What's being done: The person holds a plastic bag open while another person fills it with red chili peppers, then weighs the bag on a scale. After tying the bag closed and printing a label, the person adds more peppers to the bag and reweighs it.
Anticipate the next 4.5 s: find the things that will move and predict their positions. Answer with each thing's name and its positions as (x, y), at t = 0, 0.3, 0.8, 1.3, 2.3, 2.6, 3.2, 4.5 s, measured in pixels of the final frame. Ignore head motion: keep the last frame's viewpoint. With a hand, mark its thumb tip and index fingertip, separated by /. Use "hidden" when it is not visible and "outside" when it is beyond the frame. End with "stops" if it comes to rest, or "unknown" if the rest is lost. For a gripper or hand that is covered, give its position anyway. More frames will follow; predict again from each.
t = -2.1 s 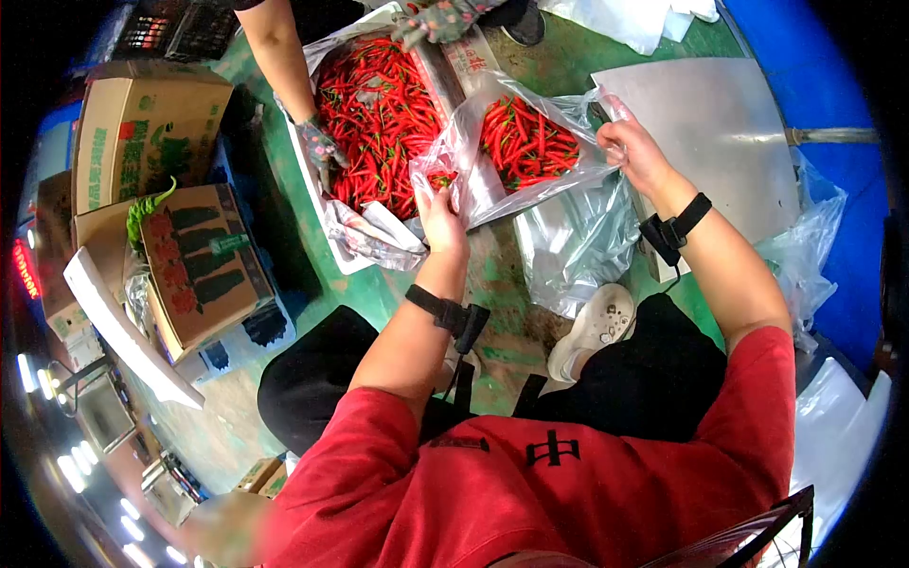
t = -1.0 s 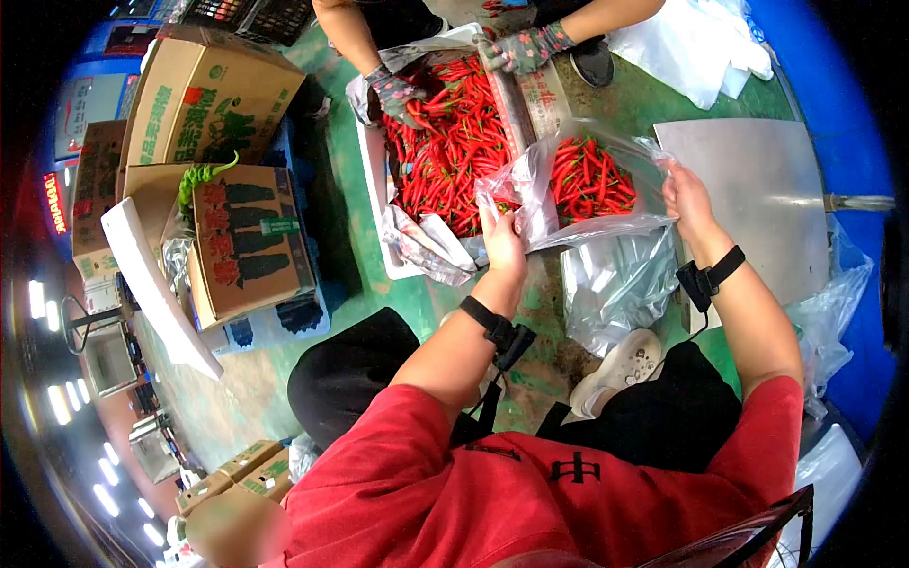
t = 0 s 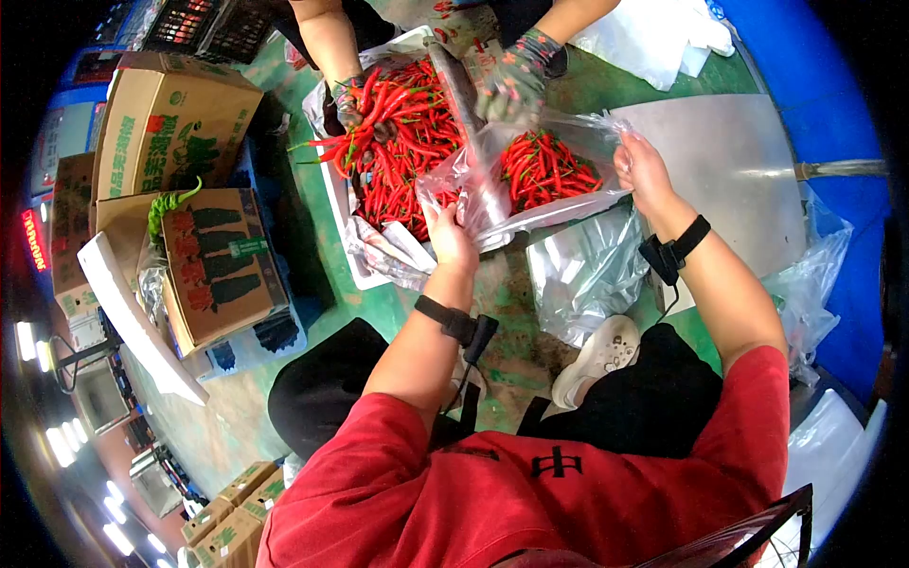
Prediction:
clear plastic bag of red chili peppers: (540, 173) (546, 172) (546, 182) (543, 181) (547, 193) (541, 191) (558, 212) (539, 161)
left hand: (452, 199)/(433, 182) (449, 199)/(436, 184) (428, 198)/(445, 183) (452, 203)/(436, 186) (489, 205)/(466, 174) (472, 185)/(449, 152) (453, 154)/(475, 158) (433, 188)/(416, 156)
right hand: (624, 131)/(617, 139) (620, 124)/(615, 137) (622, 128)/(618, 139) (625, 130)/(617, 137) (638, 133)/(623, 119) (631, 146)/(618, 152) (668, 139)/(642, 105) (645, 143)/(648, 103)

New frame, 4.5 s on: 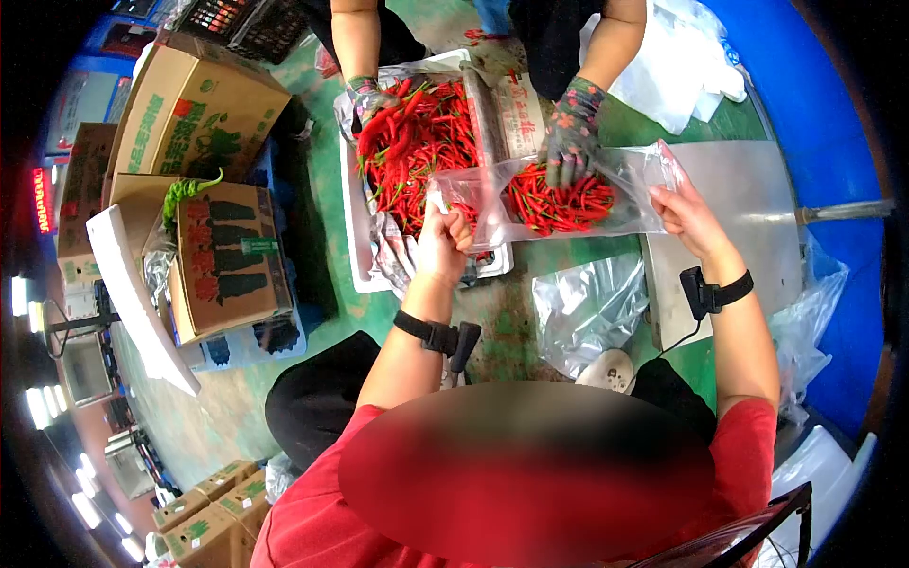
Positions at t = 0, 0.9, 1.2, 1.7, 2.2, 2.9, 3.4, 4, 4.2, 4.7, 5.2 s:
clear plastic bag of red chili peppers: (557, 196) (559, 193) (562, 193) (551, 199) (557, 194) (562, 180) (562, 185) (576, 188) (577, 190) (572, 191) (575, 200)
left hand: (455, 211)/(440, 179) (453, 211)/(443, 201) (455, 210)/(447, 194) (440, 203)/(454, 190) (475, 377)/(471, 375) (481, 378)/(479, 379) (487, 376)/(485, 377) (577, 204)/(564, 207) (540, 235)/(528, 231) (480, 191)/(485, 188) (496, 202)/(507, 193)
right hand: (656, 187)/(662, 149) (647, 185)/(652, 144) (646, 186)/(649, 143) (646, 189)/(651, 149) (635, 186)/(642, 147) (633, 191)/(635, 142) (637, 203)/(638, 156) (643, 207)/(644, 159) (651, 216)/(651, 165) (650, 214)/(653, 164) (649, 205)/(648, 159)

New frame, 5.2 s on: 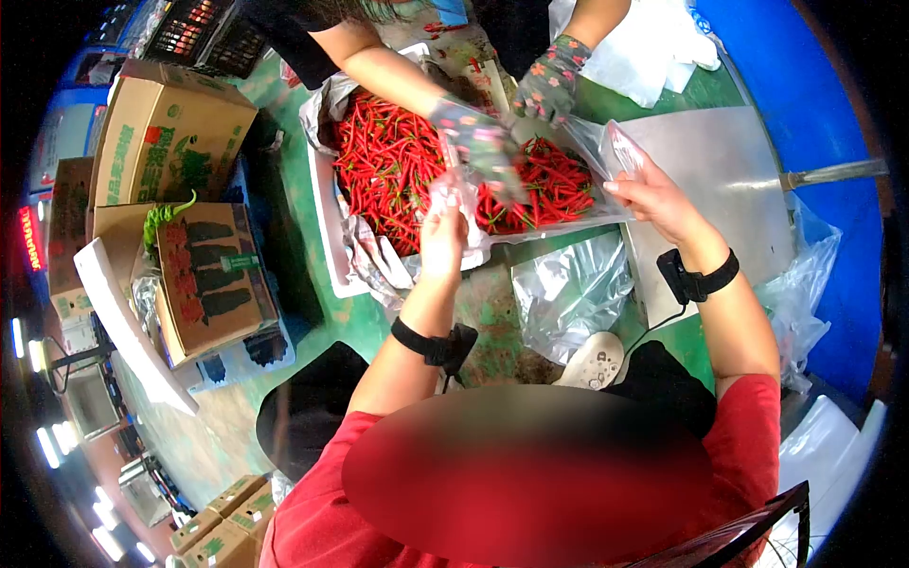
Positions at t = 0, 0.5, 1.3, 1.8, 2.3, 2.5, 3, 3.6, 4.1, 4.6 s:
clear plastic bag of red chili peppers: (535, 185) (528, 177) (525, 172) (529, 178) (531, 171) (533, 172) (531, 176) (511, 184) (514, 192) (513, 195)
left hand: (456, 195)/(467, 185) (444, 195)/(449, 185) (440, 205)/(447, 200) (463, 227)/(450, 215) (437, 271)/(436, 240) (439, 258)/(436, 233) (451, 180)/(452, 179) (433, 227)/(435, 185) (426, 228)/(400, 180) (428, 235)/(396, 191)
right hand: (613, 182)/(610, 134) (598, 180)/(597, 140) (596, 184)/(596, 135) (592, 181)/(590, 131) (590, 191)/(588, 138) (592, 199)/(587, 143) (598, 191)/(598, 144) (596, 201)/(597, 150) (625, 156)/(616, 135) (626, 162)/(616, 133)

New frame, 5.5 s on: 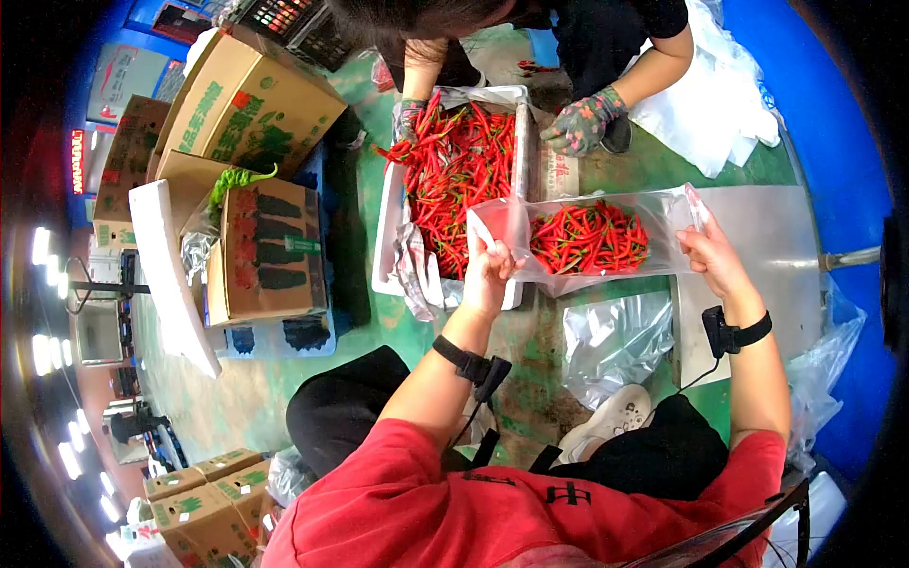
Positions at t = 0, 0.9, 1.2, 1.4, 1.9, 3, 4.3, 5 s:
clear plastic bag of red chili peppers: (588, 240) (578, 244) (588, 241) (597, 244) (600, 242) (642, 258) (766, 300) (757, 273)
left hand: (501, 256)/(482, 212) (492, 254)/(465, 214) (488, 251)/(470, 218) (491, 255)/(471, 216) (486, 254)/(480, 225) (565, 274)/(559, 182) (727, 271)/(730, 259) (651, 233)/(660, 172)
right hand: (682, 232)/(688, 191) (679, 227)/(680, 193) (676, 228)/(679, 189) (676, 231)/(682, 190) (671, 235)/(675, 191) (714, 224)/(713, 157) (827, 298)/(837, 297) (852, 278)/(849, 238)

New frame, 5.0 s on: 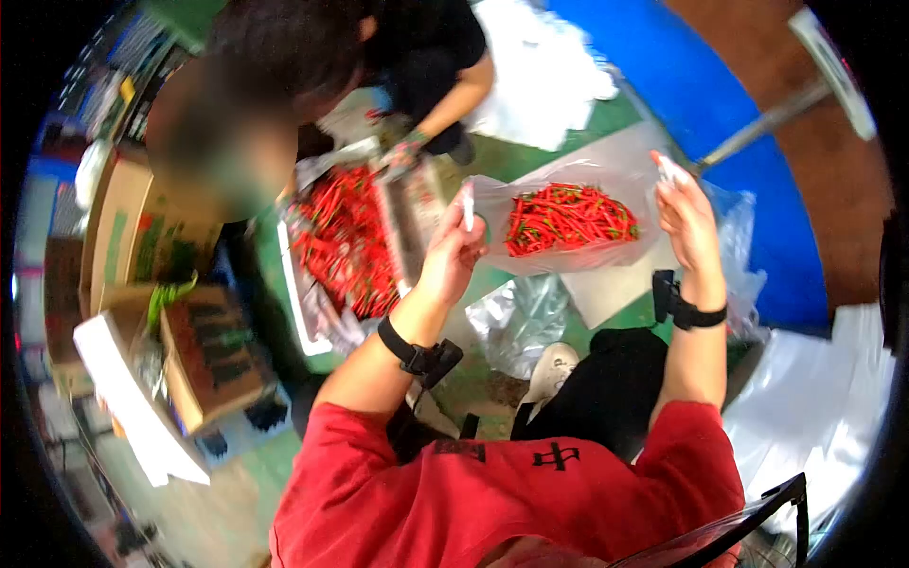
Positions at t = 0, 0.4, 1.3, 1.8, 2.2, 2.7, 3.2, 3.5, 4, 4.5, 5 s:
clear plastic bag of red chili peppers: (568, 222) (453, 271) (438, 274) (447, 273) (449, 273) (445, 273) (443, 270) (442, 270) (440, 271) (440, 274) (443, 278)
left hand: (473, 232)/(473, 184) (407, 297)/(387, 255) (382, 309)/(364, 275) (384, 307)/(373, 277) (379, 297)/(368, 277) (386, 309)/(370, 275) (384, 307)/(373, 271) (387, 307)/(376, 269) (386, 301)/(369, 281) (387, 304)/(369, 280) (373, 287)/(364, 274)
right hand: (663, 184)/(655, 155) (494, 222)/(493, 187) (486, 229)/(493, 187) (492, 231)/(500, 192) (494, 232)/(499, 194) (491, 237)/(493, 200) (491, 240)/(489, 204) (505, 236)/(506, 221) (511, 196)/(500, 192) (508, 206)/(499, 196) (514, 201)/(504, 188)

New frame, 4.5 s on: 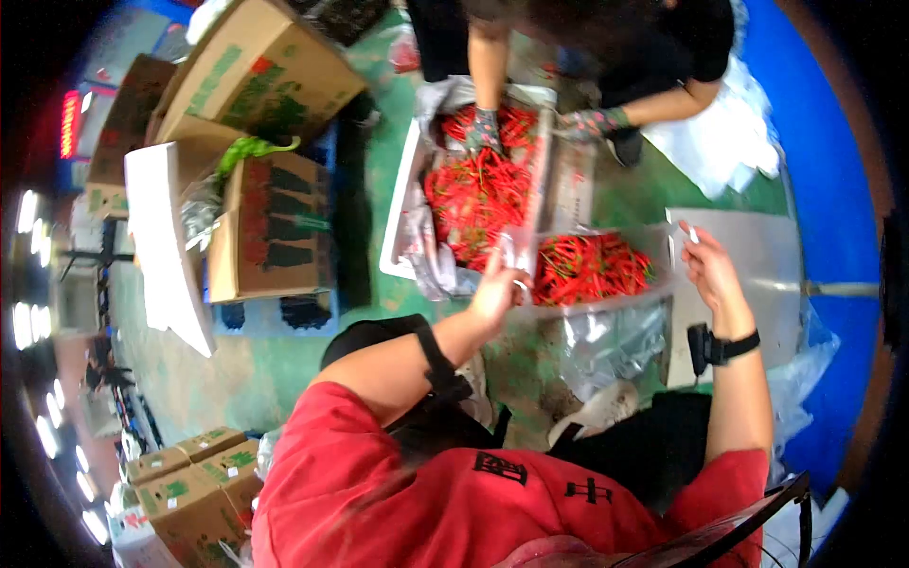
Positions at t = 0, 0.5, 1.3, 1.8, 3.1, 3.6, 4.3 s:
left hand: (521, 271)/(508, 235) (514, 246)/(503, 225) (515, 253)/(502, 228) stops

